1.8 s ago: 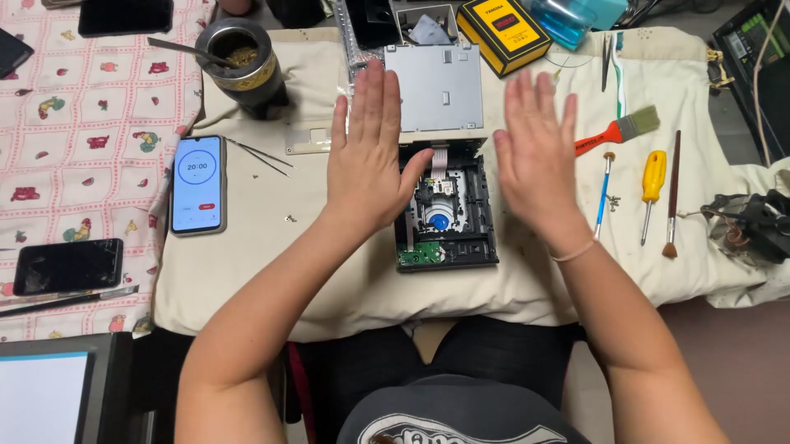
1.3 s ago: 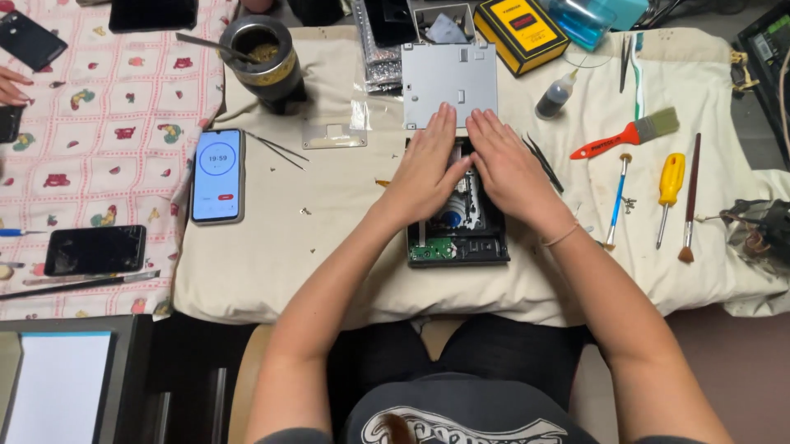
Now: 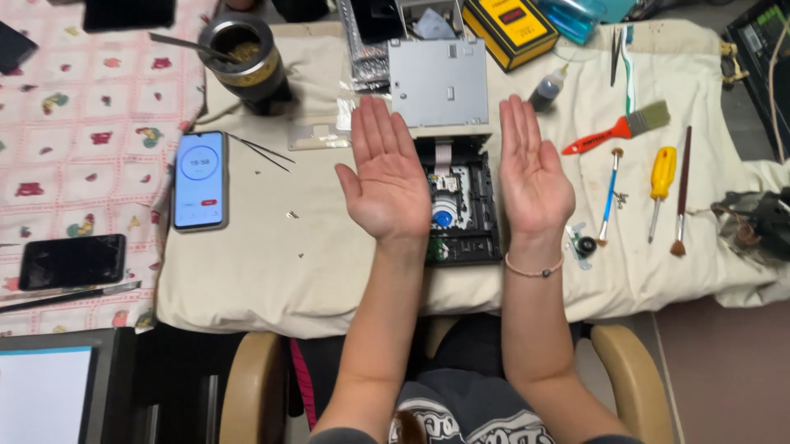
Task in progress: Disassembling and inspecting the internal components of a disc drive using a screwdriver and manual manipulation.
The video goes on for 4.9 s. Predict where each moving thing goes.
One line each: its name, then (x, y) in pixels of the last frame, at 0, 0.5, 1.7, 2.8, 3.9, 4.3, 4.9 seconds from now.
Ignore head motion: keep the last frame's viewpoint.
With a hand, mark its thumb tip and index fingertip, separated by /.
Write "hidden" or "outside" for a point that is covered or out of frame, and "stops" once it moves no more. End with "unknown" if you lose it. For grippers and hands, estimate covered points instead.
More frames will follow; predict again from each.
small stepper motor with lead screw and orange flex cable: (386, 201) (386, 201) (386, 201) (429, 175) (434, 169) (433, 193) (437, 179)
left hand: (334, 162)/(356, 111) (433, 237)/(415, 251) (296, 198)/(295, 180) (418, 171)/(423, 174) (419, 167)/(418, 168) (421, 172)/(418, 174) (399, 157)/(405, 152)
right hand: (546, 144)/(528, 106) (554, 170)/(556, 162) (536, 267)/(520, 262) (435, 155)/(428, 145) (430, 166)/(436, 147) (436, 186)/(430, 171) (437, 187)/(438, 175)

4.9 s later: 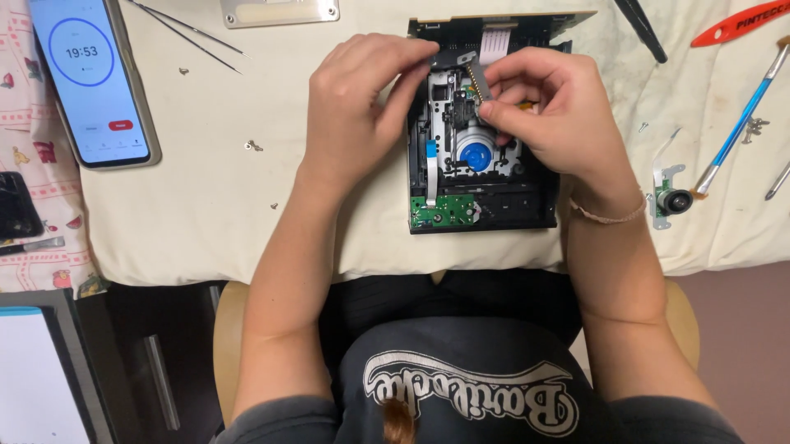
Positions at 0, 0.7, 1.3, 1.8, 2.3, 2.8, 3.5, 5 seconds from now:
small stepper motor with lead screw and orange flex cable: (478, 84) (460, 92) (442, 120) (444, 117) (450, 111) (451, 115) (440, 116) (438, 120)
left hand: (421, 61)/(433, 53) (419, 62)/(431, 50) (415, 61)/(425, 48) (417, 60)/(425, 48) (443, 94)/(443, 76) (444, 107)/(452, 86) (422, 84)/(410, 65) (416, 126)/(412, 48)
right hand: (479, 109)/(483, 88) (474, 91)/(461, 86) (445, 116)/(446, 113) (452, 166)/(449, 81) (438, 143)/(462, 67) (425, 156)/(469, 51) (425, 161)/(447, 78) (435, 153)/(445, 88)

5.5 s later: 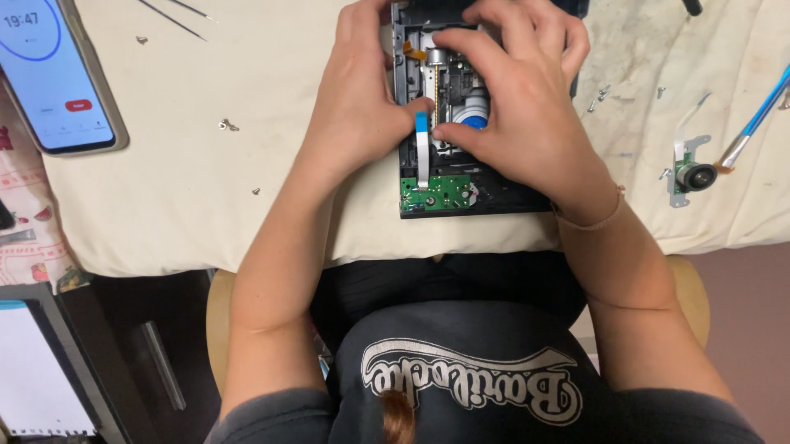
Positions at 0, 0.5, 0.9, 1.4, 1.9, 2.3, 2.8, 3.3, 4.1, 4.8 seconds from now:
right hand: (431, 127)/(438, 41) outside (719, 157)/(750, 128) (677, 148)/(698, 123) (667, 145)/(684, 120) (684, 140)/(697, 112) (762, 156)/(785, 132) (727, 193)/(741, 168) (741, 127)/(719, 144) unknown

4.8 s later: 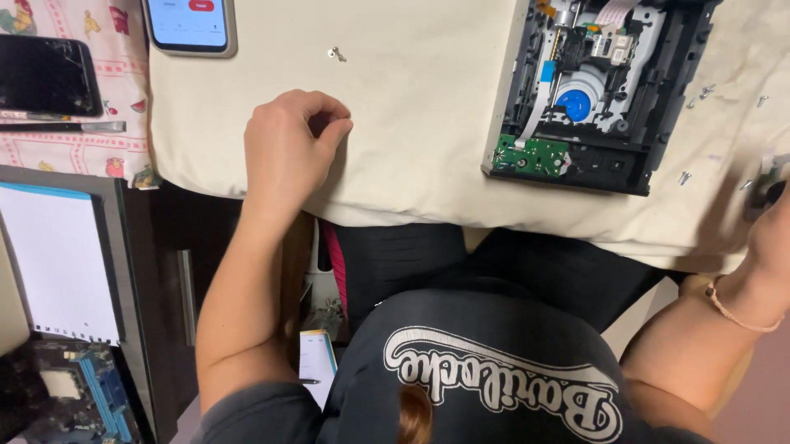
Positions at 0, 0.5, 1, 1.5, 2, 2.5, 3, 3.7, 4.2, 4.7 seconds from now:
left hand: (341, 121)/(342, 118) (332, 79)/(328, 59) outside outside outside outside outside outside outside outside

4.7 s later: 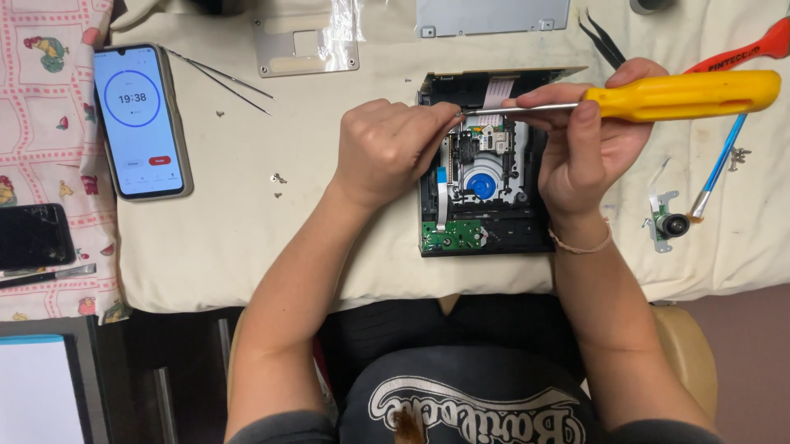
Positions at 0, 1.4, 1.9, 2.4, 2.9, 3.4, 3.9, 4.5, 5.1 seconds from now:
yellow-handled screwdriver: (630, 100) (618, 84) (584, 87) (551, 115) (543, 128) (535, 135) (513, 153) (508, 140) (504, 153)
tiny silver screw: (460, 112) (463, 111) (459, 128) (455, 154) (449, 163) (446, 164) (447, 173) hidden hidden
left hand: (453, 114)/(453, 113) (459, 113)/(450, 84) (468, 216)/(447, 183) (494, 247)/(453, 188) (495, 253)/(448, 184) (494, 253)/(449, 186) (450, 209)/(422, 168) (491, 166)/(502, 120) (495, 183)/(491, 139)
right hand: (584, 96)/(607, 89) (558, 81)/(600, 66) (532, 88)/(571, 84) (506, 113)/(537, 108) (496, 126)/(528, 120) (482, 137)/(519, 122) (456, 172)/(470, 155) (526, 173)/(500, 147) (450, 170)/(525, 132)

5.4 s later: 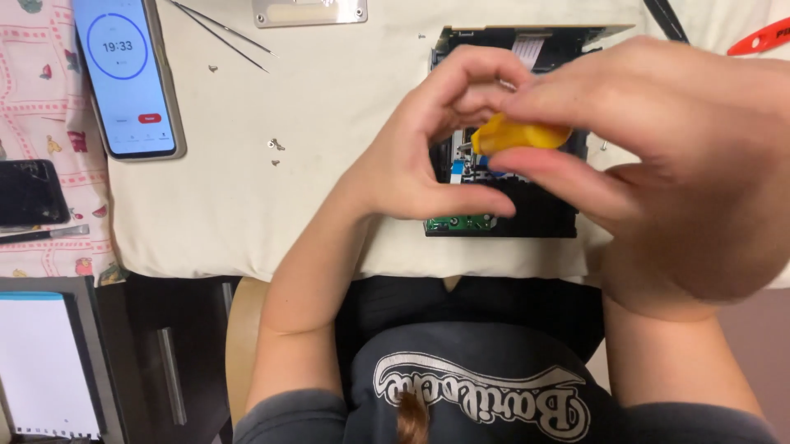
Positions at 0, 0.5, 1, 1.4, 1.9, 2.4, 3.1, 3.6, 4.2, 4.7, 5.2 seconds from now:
yellow-handled screwdriver: (511, 133) (520, 135) (510, 147) (507, 153) (509, 138) (494, 147) (513, 141) (494, 170) (501, 150) (480, 134) (509, 132)
left hand: (514, 183)/(519, 91) (511, 179)/(522, 91) (507, 181)/(518, 112) (502, 182)/(515, 126) (507, 174)/(514, 104) (495, 168)/(508, 109) (502, 193)/(471, 98) (487, 185)/(507, 129) (480, 160)/(498, 117) (481, 156)/(490, 116) (494, 157)/(501, 128)
right hand: (491, 139)/(518, 126) (477, 138)/(520, 130) (473, 180)/(545, 124) (509, 175)/(512, 146) (491, 140)/(511, 120) (514, 156)/(493, 142) (467, 162)/(513, 117) (497, 189)/(494, 164) (495, 161)/(484, 139) (487, 164)/(471, 96) (470, 140)/(571, 135)

